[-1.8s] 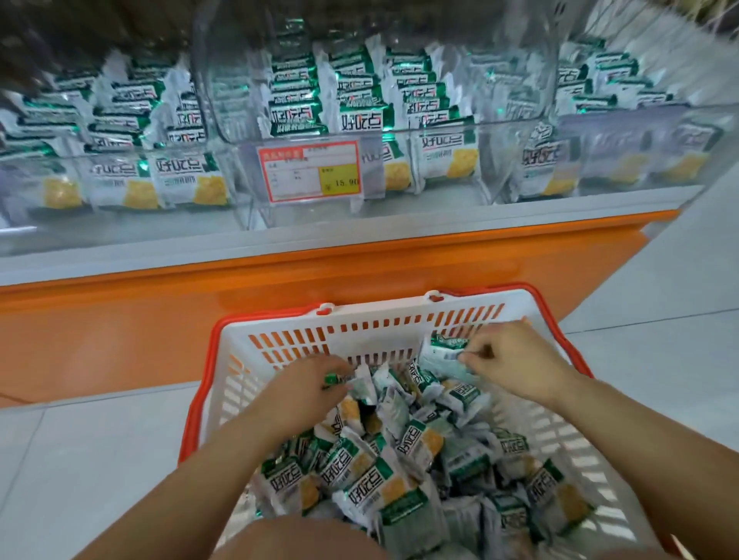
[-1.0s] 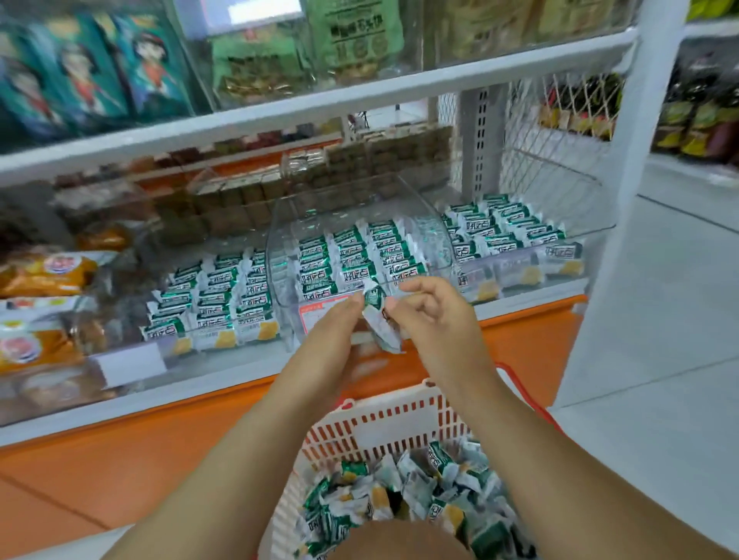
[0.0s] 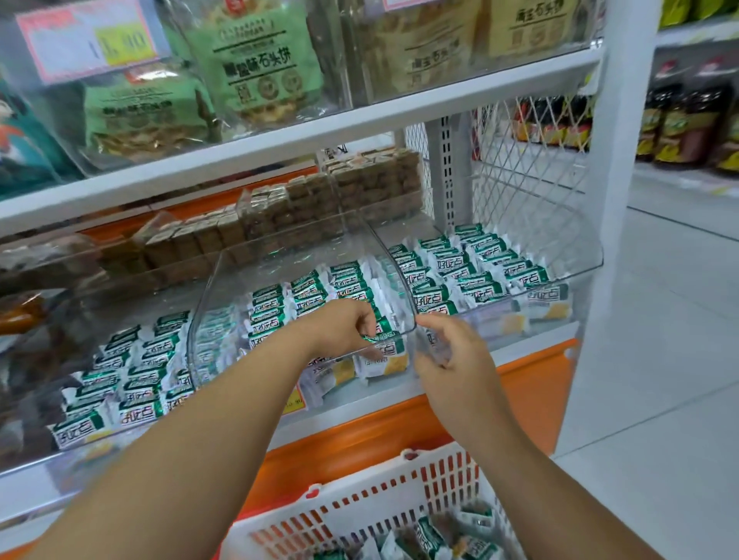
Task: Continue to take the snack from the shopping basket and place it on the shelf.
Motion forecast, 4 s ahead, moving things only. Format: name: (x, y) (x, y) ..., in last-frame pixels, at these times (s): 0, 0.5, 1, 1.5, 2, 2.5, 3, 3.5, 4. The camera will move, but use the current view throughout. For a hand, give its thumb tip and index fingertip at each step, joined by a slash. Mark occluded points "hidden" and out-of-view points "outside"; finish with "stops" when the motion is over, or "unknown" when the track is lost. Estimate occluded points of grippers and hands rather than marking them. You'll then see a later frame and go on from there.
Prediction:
green and white cracker packet: hidden hidden outside outside (270, 453) (326, 372) (327, 380) (329, 370) (328, 384)
left hand: (384, 357)/(372, 336) (326, 325)/(339, 317) outside outside (286, 438)/(279, 409) (319, 358)/(316, 353) (344, 379)/(325, 380) (326, 364)/(322, 351) (314, 341)/(310, 333)
right hand: (413, 344)/(408, 310) (411, 403)/(394, 399) outside outside (312, 417)/(308, 378) (361, 351)/(359, 317) (371, 366)/(364, 335) (367, 366)/(361, 338) (373, 361)/(359, 345)

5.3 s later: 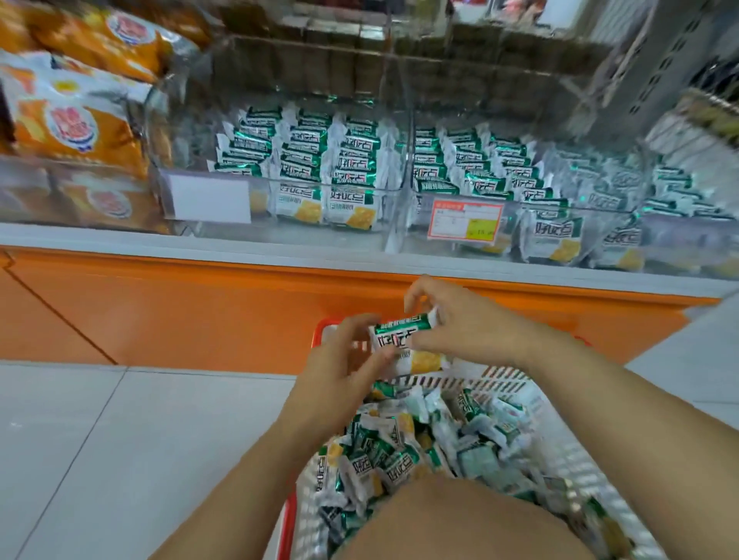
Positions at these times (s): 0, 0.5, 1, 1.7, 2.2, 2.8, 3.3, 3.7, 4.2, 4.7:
green and white cracker packet: (409, 344) (474, 157) (442, 212) (432, 220) stops
green and white cracker packet: hidden hidden hidden hidden (407, 435) (369, 195) (360, 198) (353, 217) stops
left hand: (395, 345)/(393, 318) (363, 231)/(353, 170) (359, 252)/(353, 180) (331, 390)/(337, 363) (330, 397)/(338, 373) (354, 190)/(365, 160) (357, 185)/(353, 175) (340, 153)/(356, 147) (319, 391)/(339, 382) (317, 399)/(335, 391)
right hand: (402, 338)/(402, 313) (478, 159)/(491, 138) (440, 196)/(444, 206) (411, 382)/(403, 379) (402, 453)/(398, 430) (440, 219)/(440, 172) (449, 242)/(448, 192) (444, 248)/(429, 225) (405, 428)/(396, 423) (389, 453)/(377, 434)

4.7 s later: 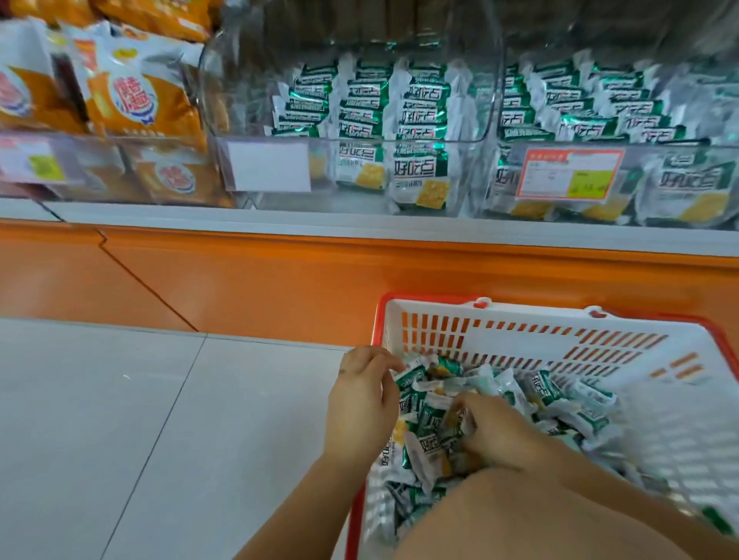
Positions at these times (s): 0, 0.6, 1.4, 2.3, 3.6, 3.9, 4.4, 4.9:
green and white cracker packet: (457, 423) (421, 238) (350, 177) stops
green and white cracker packet: hidden hidden hidden (418, 412) (267, 49) (273, 124) (283, 146) (283, 146)
left hand: (383, 377)/(401, 369) (411, 240)/(424, 204) (360, 113)/(355, 130) (374, 376)/(391, 368) (255, 179)/(235, 115) (258, 181)/(246, 130) (275, 243)/(266, 203) (376, 368)/(377, 335)
right hand: (458, 436)/(444, 414) (452, 230)/(444, 172) (474, 202)/(477, 135) (399, 431)/(397, 393) (286, 60)/(306, 33) (288, 130)/(292, 116) (353, 138)/(340, 138) (442, 441)/(433, 413)

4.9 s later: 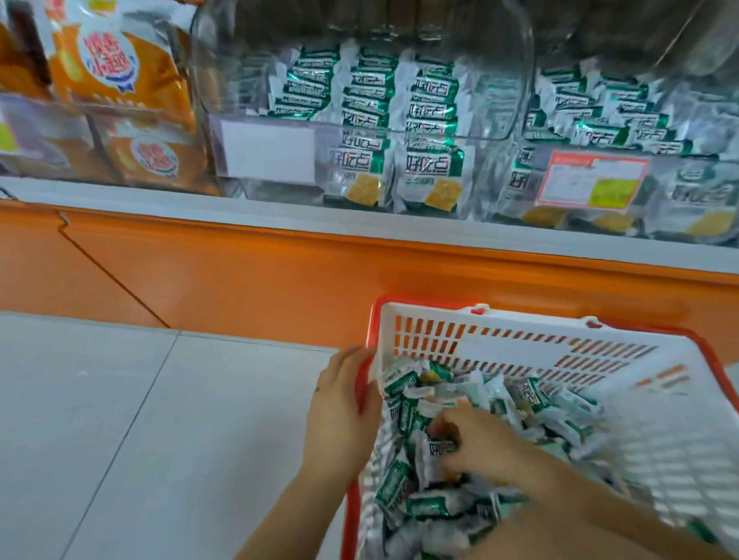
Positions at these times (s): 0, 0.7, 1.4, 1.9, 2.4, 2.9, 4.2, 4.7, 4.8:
green and white cracker packet: (435, 455) (403, 307) (270, 103) (279, 124) (278, 130) (283, 164) stops
green and white cracker packet: hidden hidden hidden hidden hidden hidden (417, 62) (364, 166) (364, 164)
left hand: (371, 378)/(373, 342) (306, 276)/(318, 242) (246, 184)/(210, 76) (247, 189)/(215, 86) (242, 191)/(219, 92) (341, 338)/(346, 301) (307, 137)/(313, 52) (352, 167)/(363, 99) (351, 168)/(357, 115)
right hand: (434, 453)/(424, 423) (398, 298)/(378, 265) (264, 96)/(268, 81) (294, 111)/(315, 129) (283, 93)/(311, 139) (442, 304)/(436, 309) (423, 60)/(441, 21) (362, 127)/(370, 138) (362, 124)/(365, 134)

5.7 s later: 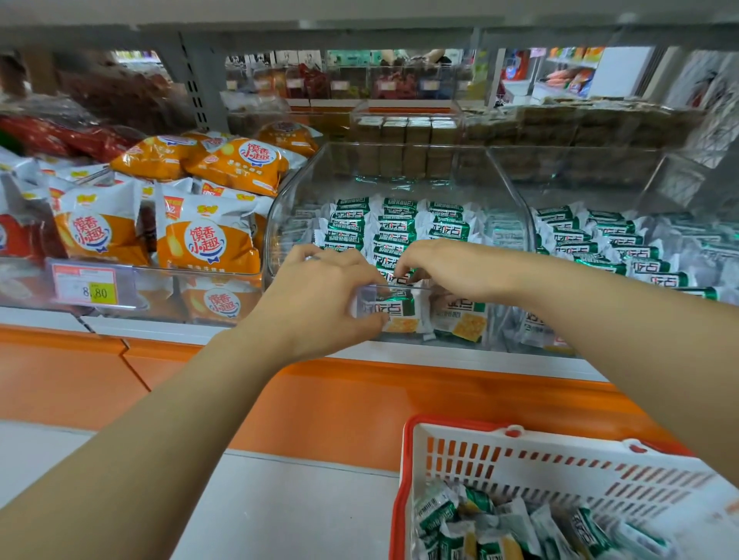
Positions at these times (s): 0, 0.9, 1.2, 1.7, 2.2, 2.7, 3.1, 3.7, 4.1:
green and white cracker packet: hidden hidden hidden outside (534, 467) (456, 281) (437, 279) (435, 309) (443, 314)
left hand: (396, 312)/(386, 287) (380, 339)/(387, 292) (430, 492)/(433, 456) (429, 516)/(436, 486) (504, 503)/(501, 451) (494, 300)/(481, 259) (462, 276)/(461, 249) (461, 280)/(463, 290) (491, 276)/(457, 302)
right hand: (401, 258)/(390, 277) (448, 291)/(428, 288) (519, 489)/(504, 476) outside (560, 488)/(550, 445) (575, 355)/(579, 264) (581, 360)/(573, 294) (580, 358)/(568, 300) (581, 363)/(566, 307)

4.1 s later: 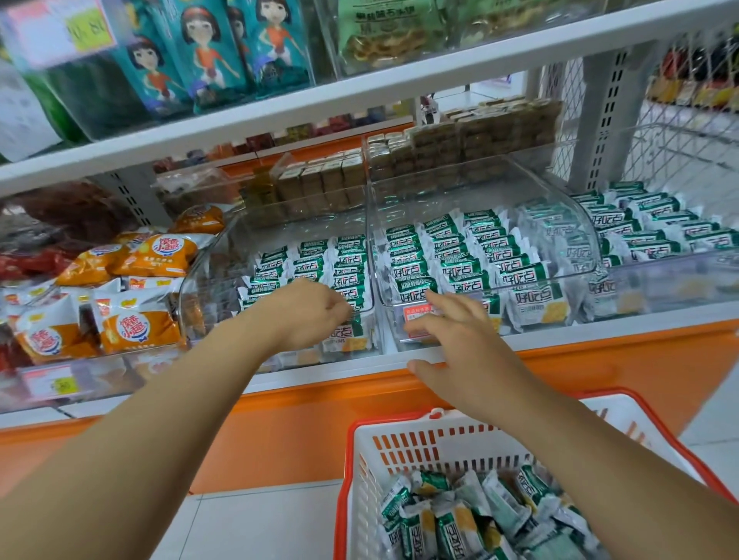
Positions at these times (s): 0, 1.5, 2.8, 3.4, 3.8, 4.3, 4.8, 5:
green and white cracker packet: (457, 531) (457, 531) (457, 531) (457, 531) (454, 535) (429, 463) (447, 330) (481, 250)
left hand: (349, 300)/(332, 325) (344, 316)/(352, 305) (349, 298)/(360, 292) (365, 487)/(375, 461) (367, 485)/(378, 469) (384, 472)/(394, 450) (448, 345)/(451, 309) (412, 252)/(423, 234)
right hand: (402, 354)/(394, 313) (397, 349)/(387, 317) (414, 355)/(396, 336) (473, 537)/(476, 539) (451, 532)/(466, 499) (428, 468)/(419, 422) (449, 329)/(444, 289) (483, 244)/(490, 221)

